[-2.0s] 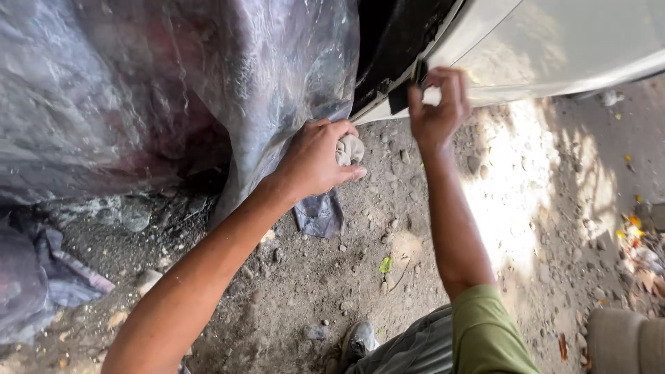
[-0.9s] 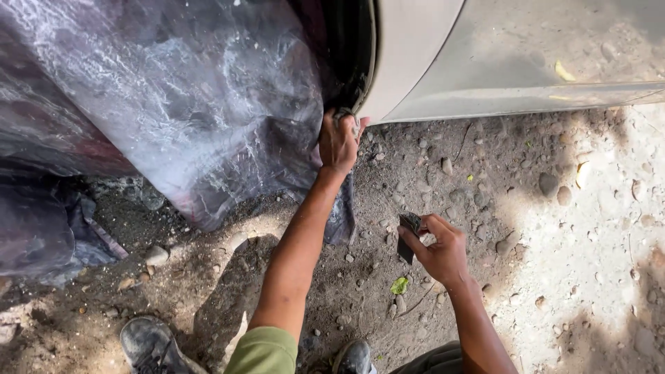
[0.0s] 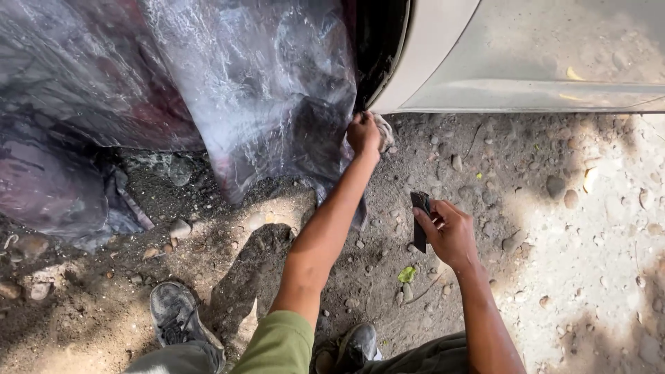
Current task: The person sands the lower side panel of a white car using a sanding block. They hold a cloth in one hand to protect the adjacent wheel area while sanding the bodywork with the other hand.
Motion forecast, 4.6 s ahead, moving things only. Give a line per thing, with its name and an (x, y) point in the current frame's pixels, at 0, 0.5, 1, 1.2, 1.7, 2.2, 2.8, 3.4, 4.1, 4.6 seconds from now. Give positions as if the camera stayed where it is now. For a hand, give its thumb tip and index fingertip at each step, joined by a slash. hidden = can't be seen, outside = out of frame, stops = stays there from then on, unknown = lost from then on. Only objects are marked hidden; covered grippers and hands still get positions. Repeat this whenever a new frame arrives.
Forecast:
crumpled grey cloth: (383, 133) (389, 198) outside outside hidden hidden hidden hidden hidden hidden
black sanding block: (420, 220) (426, 201) outside hidden hidden hidden hidden hidden hidden hidden
dark sandpaper sheet: (420, 224) (426, 204) outside outside hidden hidden hidden hidden hidden hidden
left hand: (368, 114)/(371, 116) (402, 170)/(391, 177) outside outside unknown
right hand: (415, 213)/(421, 210) (422, 187)/(415, 187) outside unknown

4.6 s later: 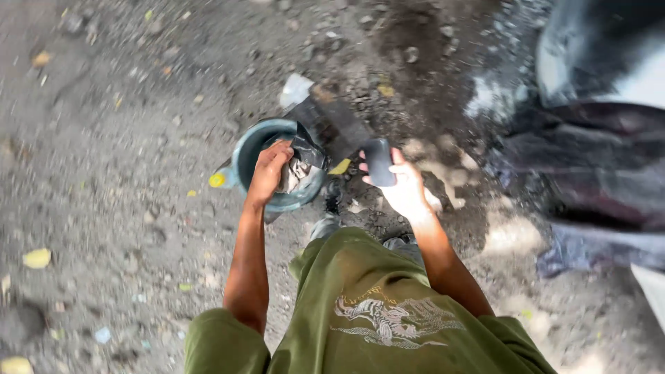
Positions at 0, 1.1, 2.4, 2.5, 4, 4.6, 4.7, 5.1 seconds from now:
crumpled grey cloth: (294, 172) outside outside outside outside outside outside outside
black sanding block: (378, 163) outside outside outside outside outside outside outside
dark sandpaper sheet: (309, 153) outside outside outside outside outside outside outside
left hand: (288, 154)/(293, 156) outside outside outside outside outside outside outside
right hand: (390, 166)/(377, 143) outside outside outside outside outside outside outside

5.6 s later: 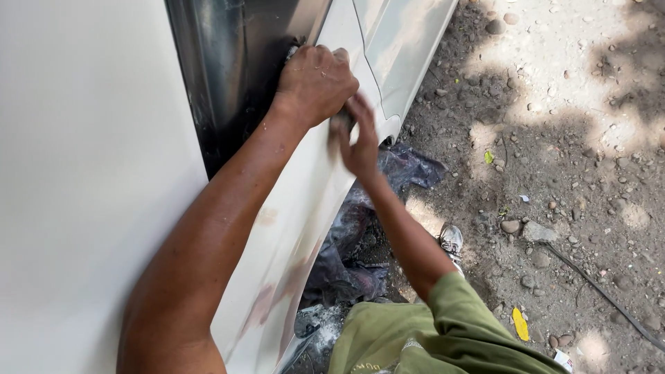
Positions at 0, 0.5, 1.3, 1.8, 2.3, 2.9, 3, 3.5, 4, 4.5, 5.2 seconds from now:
crumpled grey cloth: (293, 50) (286, 49) (282, 37) (280, 54) (283, 54) (277, 58) (275, 57) (268, 66) stops
black sanding block: (344, 119) (327, 131) (334, 122) (347, 104) (342, 119) (343, 108) (336, 116) (334, 121) (314, 156) (318, 147) (336, 112)
dark sandpaper sheet: (344, 119) (326, 133) (334, 122) (348, 100) (342, 119) (345, 102) (336, 116) (334, 119) (312, 158) (317, 149) (336, 110)
left hand: (330, 86)/(322, 77) (324, 83)/(317, 79) (317, 82)/(307, 79) (320, 97)/(314, 92) (319, 96)/(311, 97) (316, 98)/(300, 103) (313, 94)/(299, 95) (309, 104)/(299, 105) (305, 101)/(294, 100) (302, 100)/(294, 98) (305, 110)/(293, 110)
right hand: (338, 122)/(348, 96) (332, 125)/(341, 100) (330, 122)/(345, 101) (332, 122)/(344, 97) (333, 126)/(343, 99) (337, 112)/(346, 93) (330, 125)/(338, 111) (326, 125)/(335, 110) (317, 152)/(328, 126) (319, 150)/(327, 123) (323, 135)/(331, 110)

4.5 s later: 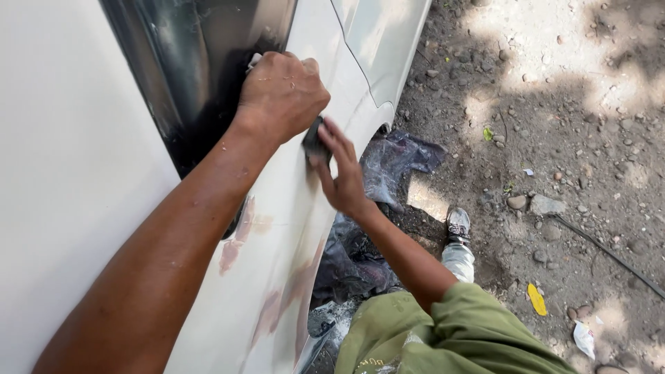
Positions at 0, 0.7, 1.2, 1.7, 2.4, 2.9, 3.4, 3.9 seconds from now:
crumpled grey cloth: (255, 60) (256, 60) (261, 56) (256, 65) (264, 68) (260, 76) (259, 71) (254, 72)
black sanding block: (317, 141) (335, 103) (331, 117) (325, 138) (342, 85) (323, 141) (316, 160) (337, 111)
dark sandpaper sheet: (316, 143) (335, 101) (331, 117) (324, 138) (341, 81) (323, 141) (315, 159) (339, 105)
right hand: (319, 144)/(326, 116) (322, 129)/(330, 101) (321, 129)/(334, 107) (323, 123)/(334, 100) (332, 106)/(344, 81) (324, 127)/(335, 102) (315, 158)/(328, 132) (336, 115)/(331, 115)

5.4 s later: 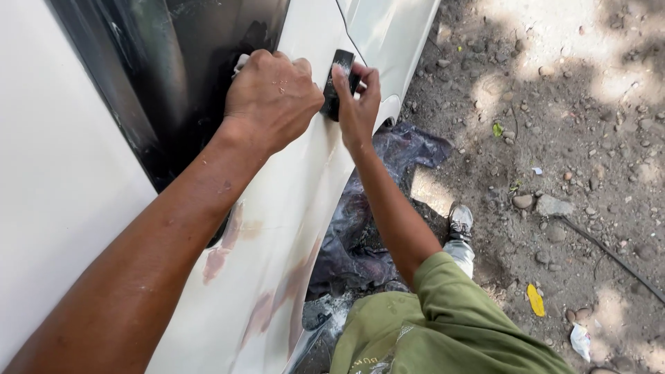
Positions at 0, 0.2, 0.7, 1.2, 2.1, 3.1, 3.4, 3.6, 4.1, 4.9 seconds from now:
crumpled grey cloth: (241, 62) (238, 61) (237, 54) (248, 60) (259, 51) (260, 59) stops
black sanding block: (339, 83) (324, 117) (323, 115) (338, 101) (324, 138) (348, 86) (338, 97) (323, 139) (326, 132) (307, 148)
dark sandpaper sheet: (341, 73) (324, 115) (324, 111) (338, 95) (321, 144) (349, 76) (339, 90) (320, 144) (323, 136) (307, 148)
left hand: (290, 92)/(278, 95) (290, 96)/(279, 99) (291, 98)/(282, 96) (299, 91)/(289, 91) (306, 99)/(297, 93) (307, 95)/(298, 93) (306, 99)/(296, 92) (305, 98)/(296, 93) (302, 97)/(285, 104) (296, 106)/(276, 110)
right hand: (332, 82)/(343, 80) (324, 101)/(336, 97) (322, 105)/(336, 102) (330, 100)/(342, 94) (329, 114)/(344, 108) (340, 87)/(354, 83) (330, 96)/(347, 90) (324, 115)/(343, 107) (319, 115)/(337, 107) (311, 142)/(318, 119)

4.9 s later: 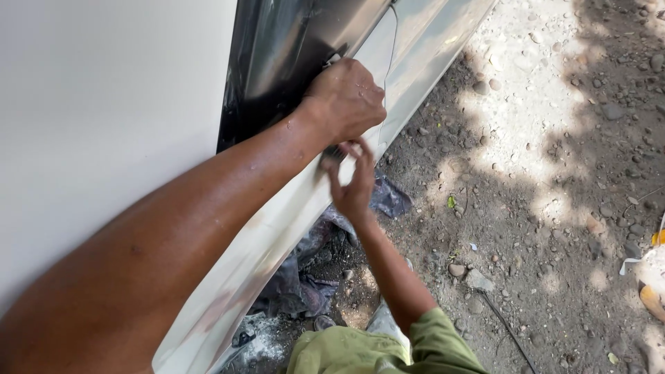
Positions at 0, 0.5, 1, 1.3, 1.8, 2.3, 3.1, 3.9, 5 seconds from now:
crumpled grey cloth: (332, 60) (307, 73) (334, 225) (334, 273) (255, 305) (261, 84) (109, 46) (226, 31) hidden
black sanding block: (335, 154) (368, 88) (369, 180) (383, 211) (359, 175) (346, 135) (319, 149) (272, 201) (323, 135)
dark sandpaper sheet: (335, 154) (368, 86) (363, 177) (377, 209) (359, 170) (348, 130) (318, 146) (271, 201) (323, 129)
left hand: (343, 114)/(329, 109) (340, 111)/(327, 110) (338, 210)/(330, 196) (368, 266)/(332, 255) (262, 301)/(267, 284) (304, 137)/(297, 131) (261, 99)/(246, 102) (254, 90)/(246, 91) (235, 96)/(227, 104)
right hand: (340, 150)/(356, 132) (367, 111)/(387, 85) (361, 184)/(383, 91) (385, 212)/(373, 141) (362, 177)/(372, 152) (328, 152)/(349, 128) (304, 165)/(325, 138) (274, 201)/(293, 177) (301, 159)/(323, 135)

